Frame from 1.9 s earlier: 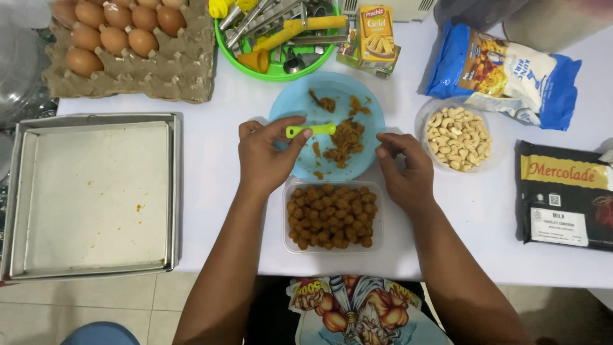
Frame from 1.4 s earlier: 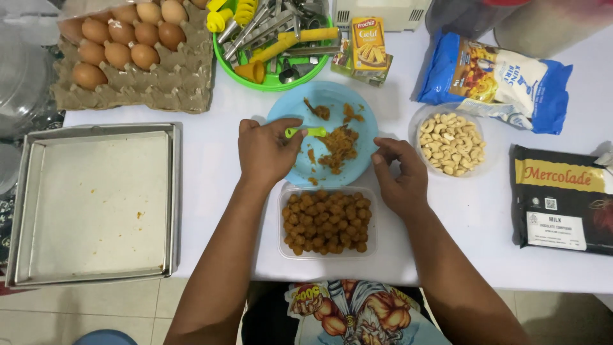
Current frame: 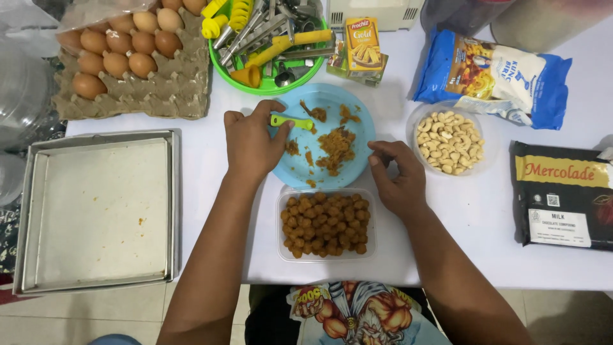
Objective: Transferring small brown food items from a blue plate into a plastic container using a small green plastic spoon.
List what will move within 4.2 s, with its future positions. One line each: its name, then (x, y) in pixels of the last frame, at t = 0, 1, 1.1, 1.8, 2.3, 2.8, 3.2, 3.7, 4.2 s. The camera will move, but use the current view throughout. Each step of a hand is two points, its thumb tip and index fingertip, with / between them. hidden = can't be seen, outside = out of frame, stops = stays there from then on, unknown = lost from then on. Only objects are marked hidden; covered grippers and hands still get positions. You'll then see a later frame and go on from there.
small green plastic spoon: (292, 122) (279, 120) (277, 118) (292, 114) (301, 143) (288, 146) (302, 156) (313, 157) (313, 155)
left hand: (292, 125)/(283, 110) (278, 121)/(270, 118) (275, 120)/(267, 114) (289, 121)/(285, 118) (295, 154)/(288, 140) (291, 146)/(286, 148) (308, 153)/(293, 165) (315, 148)/(299, 157) (310, 147)/(302, 162)
right hand: (371, 159)/(372, 146) (372, 159)/(370, 151) (372, 159)/(370, 151) (373, 160)/(368, 155) (369, 156)/(370, 132) (372, 142)/(369, 126) (371, 150)/(367, 139) (365, 153)/(360, 143) (337, 168)/(339, 164)

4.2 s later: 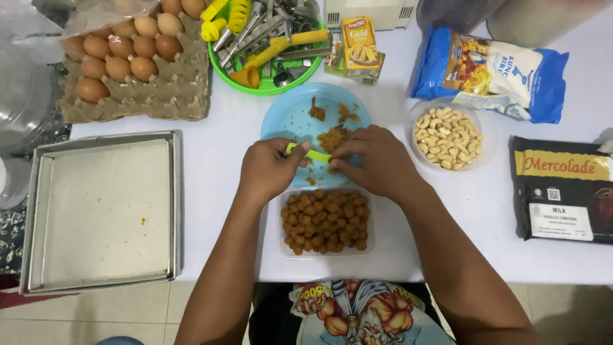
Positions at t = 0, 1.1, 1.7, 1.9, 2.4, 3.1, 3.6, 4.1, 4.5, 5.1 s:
small green plastic spoon: (311, 153) (295, 129) (300, 137) (300, 136) (292, 129) (306, 132) (308, 130) (312, 132) (313, 134) (305, 132)
small ball of brown paste: hidden (321, 127) (327, 133) (325, 134) (319, 126) (333, 134) (338, 130) (340, 132) (341, 131) (332, 131)
left hand: (307, 145)/(300, 161) (284, 120)/(288, 135) (289, 130)/(292, 140) (290, 128)/(293, 143) (280, 118)/(285, 135) (292, 122)/(296, 137) (295, 122)/(299, 136) (299, 123)/(303, 139) (301, 124)/(305, 143) (292, 121)/(296, 141)
right hand: (335, 165)/(337, 161) (330, 142)/(330, 134) (334, 141)/(328, 125) (326, 149)/(322, 136) (334, 149)/(327, 134) (336, 145)/(332, 125) (359, 139)/(357, 117) (348, 143)/(349, 131) (343, 140)/(341, 127) (339, 143)/(335, 121)

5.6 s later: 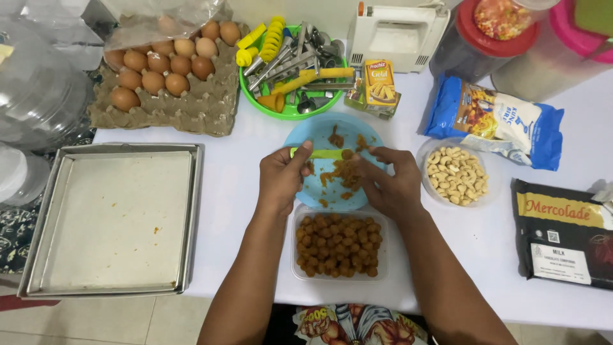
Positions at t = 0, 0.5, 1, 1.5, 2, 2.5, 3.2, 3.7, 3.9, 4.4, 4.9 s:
small green plastic spoon: (321, 153) (323, 152) (326, 154) (323, 150) (327, 151) (329, 151) (340, 161) (335, 157) (334, 157) (340, 162) (341, 159)
small ball of brown paste: (347, 154) (350, 152) (351, 155) (349, 151) (352, 152) (356, 150) (366, 165) (360, 158) (359, 158) (365, 164) (367, 161)
left hand: (310, 143)/(311, 161) (312, 140)/(312, 160) (316, 142)/(316, 162) (312, 139)/(310, 159) (315, 142)/(313, 163) (319, 142)/(321, 160) (331, 149)/(327, 170) (327, 146)/(325, 167) (326, 145)/(325, 166) (333, 150)/(329, 169) (334, 149)/(329, 168)
right hand: (363, 172)/(356, 157) (361, 171)/(350, 163) (361, 164)/(351, 149) (366, 169)/(351, 162) (364, 177)/(360, 155) (364, 172)/(361, 147) (363, 173)/(366, 153) (359, 166)/(364, 156) (358, 168)/(363, 158) (366, 166)/(371, 160) (368, 165)/(372, 154)

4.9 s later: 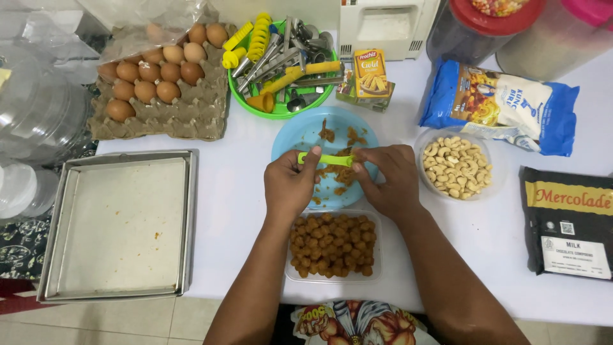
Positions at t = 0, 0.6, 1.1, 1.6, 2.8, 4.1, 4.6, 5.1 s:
small green plastic spoon: (328, 159) (324, 159) (323, 157) (326, 160) (325, 162) (324, 162) (309, 161) (298, 167)
small ball of brown paste: (354, 160) (349, 160) (349, 157) (350, 162) (350, 162) (355, 169) (368, 183) (371, 218)
left hand: (319, 149)/(317, 169) (315, 149)/(315, 170) (311, 149)/(314, 169) (315, 151)/(316, 170) (315, 150)/(316, 169) (314, 153)/(315, 172) (296, 152)/(300, 171) (285, 158)/(290, 175)
right hand: (355, 164)/(358, 153) (351, 166)/(353, 155) (349, 167)/(355, 152) (349, 171)/(354, 159) (347, 175)/(352, 159) (350, 173)/(361, 165) (377, 179)/(364, 176) (369, 229)/(369, 205)

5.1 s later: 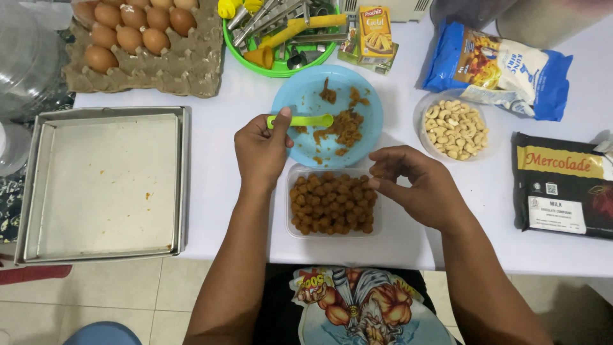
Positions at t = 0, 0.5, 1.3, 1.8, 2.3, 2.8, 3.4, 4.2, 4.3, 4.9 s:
small green plastic spoon: (301, 121) (303, 124) (305, 119) (315, 135) (322, 128) (319, 134) (319, 139) (302, 112) (303, 109) (302, 106)
small ball of brown paste: (374, 173) (359, 185) hidden hidden hidden hidden hidden hidden hidden hidden
small lump of brown paste: hidden hidden hidden hidden hidden hidden (337, 149) (332, 126) (332, 123) (328, 105)
left hand: (288, 110)/(291, 130) (291, 112)/(295, 130) (301, 119)/(296, 118) (316, 132)/(303, 144) (318, 116)/(303, 135) (324, 137)/(316, 135) (318, 130)/(305, 135) (289, 98)/(292, 118) stops
right hand: (372, 184)/(372, 160) (367, 188)/(362, 178) (360, 115)/(366, 88) (376, 116)/(374, 106) (368, 127)/(367, 114) (367, 131)/(361, 123) (349, 154)/(353, 149) (325, 125)/(323, 108) (328, 122)/(327, 105) (347, 107)/(339, 83)

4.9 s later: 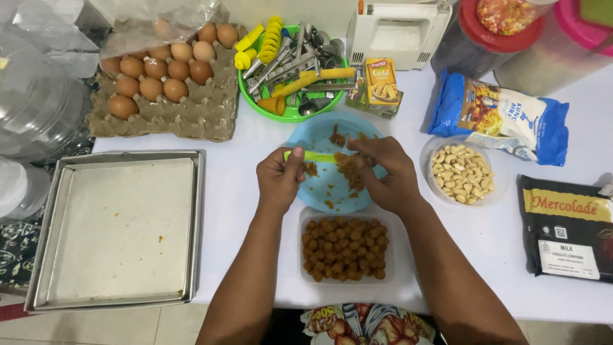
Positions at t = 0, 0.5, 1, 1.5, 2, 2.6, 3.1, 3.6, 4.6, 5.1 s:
left hand: (300, 149)/(305, 163) (305, 156)/(308, 172) (301, 155)/(304, 170) (285, 152)/(296, 170) (291, 154)/(302, 174) (297, 157)/(305, 177) (310, 155)/(315, 167) (307, 159)/(311, 169) stops
right hand: (359, 162)/(351, 141) (340, 178)/(338, 166) (339, 176)/(340, 161) (342, 175)/(339, 145) (336, 169)/(346, 147) (345, 174)/(344, 155) (344, 174)/(344, 154) (359, 167)/(358, 149) (353, 164)/(359, 159) (348, 164)/(359, 152)

